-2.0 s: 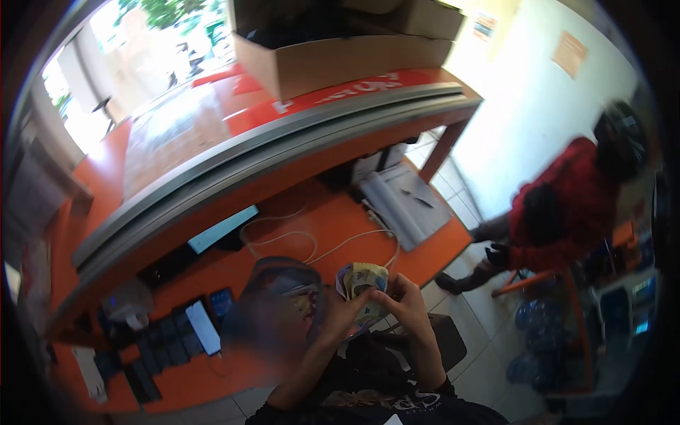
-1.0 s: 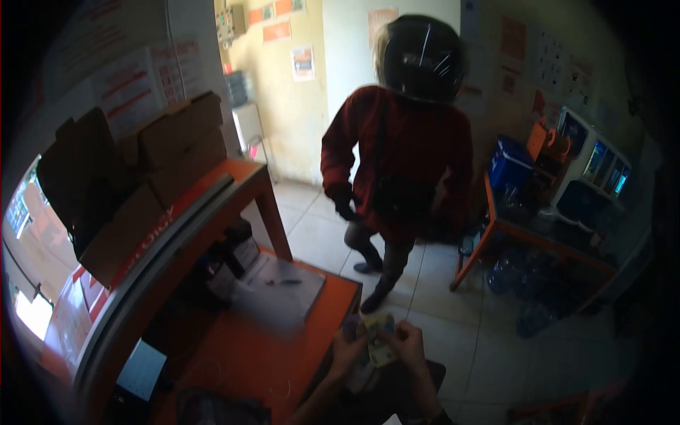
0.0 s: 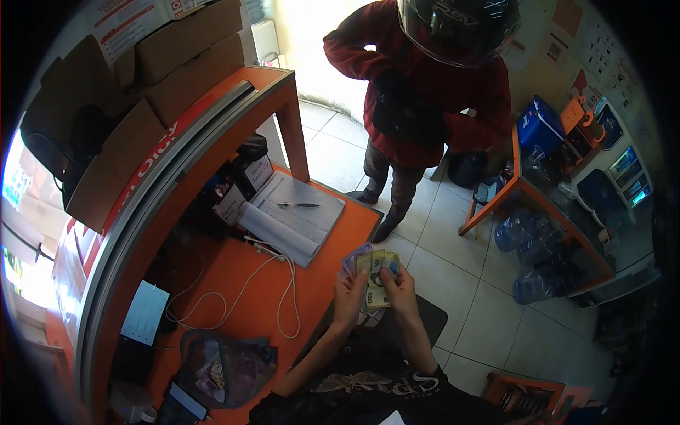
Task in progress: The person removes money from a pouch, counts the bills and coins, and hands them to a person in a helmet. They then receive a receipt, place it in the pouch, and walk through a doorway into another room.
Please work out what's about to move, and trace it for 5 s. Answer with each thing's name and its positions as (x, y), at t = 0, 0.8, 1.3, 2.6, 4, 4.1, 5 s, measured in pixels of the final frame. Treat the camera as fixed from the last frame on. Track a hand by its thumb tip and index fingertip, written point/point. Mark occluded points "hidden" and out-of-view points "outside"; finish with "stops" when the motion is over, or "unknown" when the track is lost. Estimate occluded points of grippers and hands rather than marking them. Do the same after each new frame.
bunch of banknotes: (375, 275) (384, 274) (388, 278) (367, 304) (358, 294) (362, 266) (378, 167)
left hand: (365, 271)/(368, 265) (358, 372)/(343, 288) outside/(365, 343) (363, 294)/(367, 279) (345, 283)/(343, 272) (333, 282)/(324, 267) (267, 324)/(255, 315)
right hand: (382, 270)/(378, 264) (386, 276)/(385, 267) (393, 278)/(390, 269) (369, 304)/(366, 277) (361, 285)/(356, 281) (367, 261)/(361, 258) (381, 162)/(377, 158)

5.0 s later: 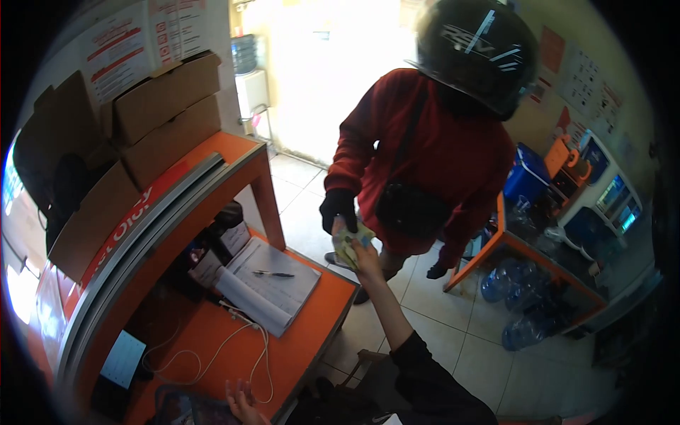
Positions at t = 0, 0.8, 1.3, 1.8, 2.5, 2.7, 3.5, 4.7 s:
right hand: (354, 239)/(351, 233) (390, 239)/(391, 240) (406, 261)/(419, 236) (370, 333)/(375, 295) (360, 373)/(353, 349) (355, 377)/(346, 353) (353, 374)/(344, 353) (347, 374)/(337, 351)

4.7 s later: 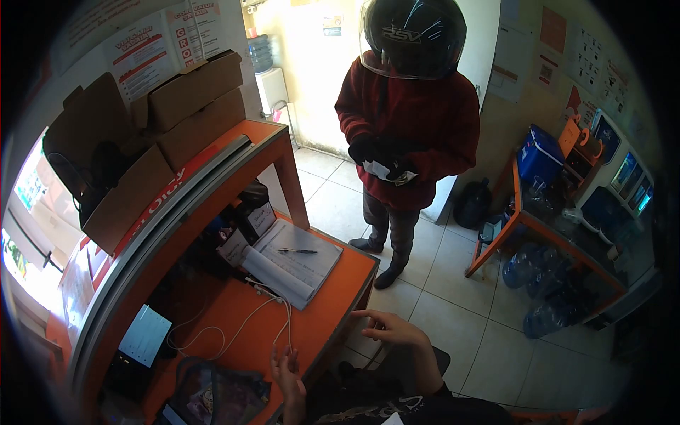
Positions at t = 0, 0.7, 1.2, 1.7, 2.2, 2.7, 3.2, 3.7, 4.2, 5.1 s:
white paper receipt: hidden hidden hidden hidden hidden hidden (402, 241) (337, 275) (154, 371) (155, 418)
left hand: (282, 357)/(272, 347) (296, 347)/(285, 334) (338, 327)/(330, 314) (338, 321)/(331, 309) (339, 322)/(332, 310) (439, 277)/(432, 270) (374, 274)/(365, 272) (339, 284)/(316, 258) (171, 391)/(163, 374) (157, 422)/(155, 415)
right hand: (363, 333)/(354, 312) (422, 272)/(420, 265) (431, 265)/(430, 259) (429, 273)/(427, 267) (435, 278)/(435, 272) (475, 277)/(492, 262) (408, 260)/(410, 252) (348, 266)/(344, 259) (142, 353)/(135, 342) (159, 424)/(154, 414)

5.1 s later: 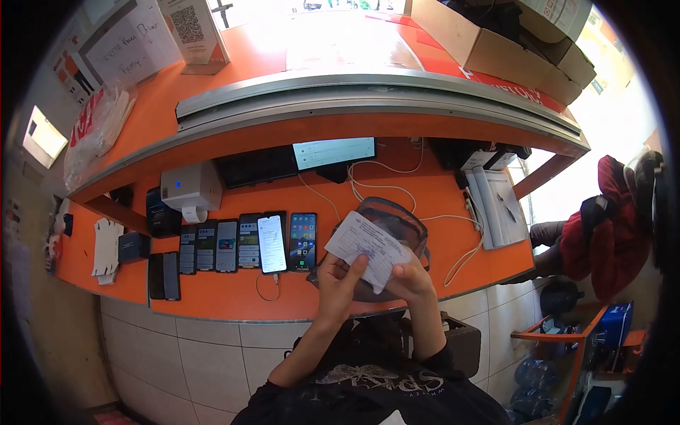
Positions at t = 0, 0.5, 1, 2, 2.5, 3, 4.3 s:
gray mesh zipper pouch: (391, 236) (391, 236) (391, 236) (405, 260) (415, 266) (444, 215) (438, 173)
white paper receipt: (368, 250) (359, 272) (332, 311) (348, 263) (404, 241) (353, 210) (379, 257)
left hand: (361, 256)/(358, 242) (350, 284)/(344, 268) (322, 297)/(314, 278) (362, 266)/(361, 257) (419, 239)/(426, 232) (387, 209)/(382, 194) (379, 263)/(368, 246)
right hand: (387, 265)/(371, 243) (380, 263)/(378, 259) (360, 293)/(364, 291) (398, 254)/(400, 250) (455, 273)/(460, 257) (471, 183)/(471, 183) (480, 206)/(480, 206)

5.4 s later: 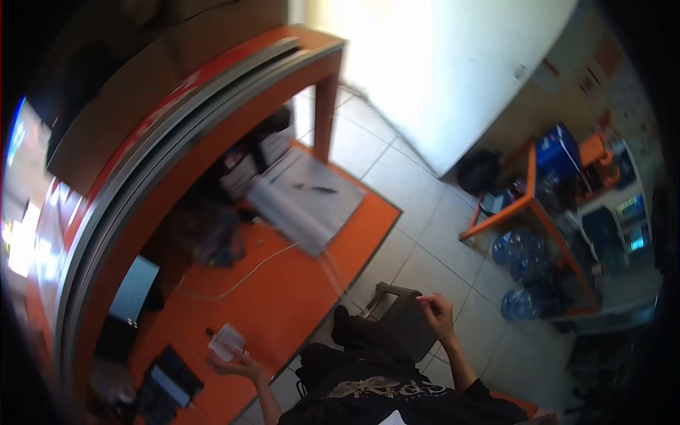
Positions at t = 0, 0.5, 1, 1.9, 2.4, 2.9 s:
white door: (452, 69) (452, 69) (452, 69) (419, 8) (369, 7) (322, 12)
left hand: (234, 349)/(213, 351) (339, 255)/(335, 248) (343, 205)/(340, 200) (439, 194)/(434, 192) unknown
right hand: (424, 304)/(420, 300) (481, 164)/(478, 159) (521, 81)/(521, 78) (421, 37)/(413, 36) unknown

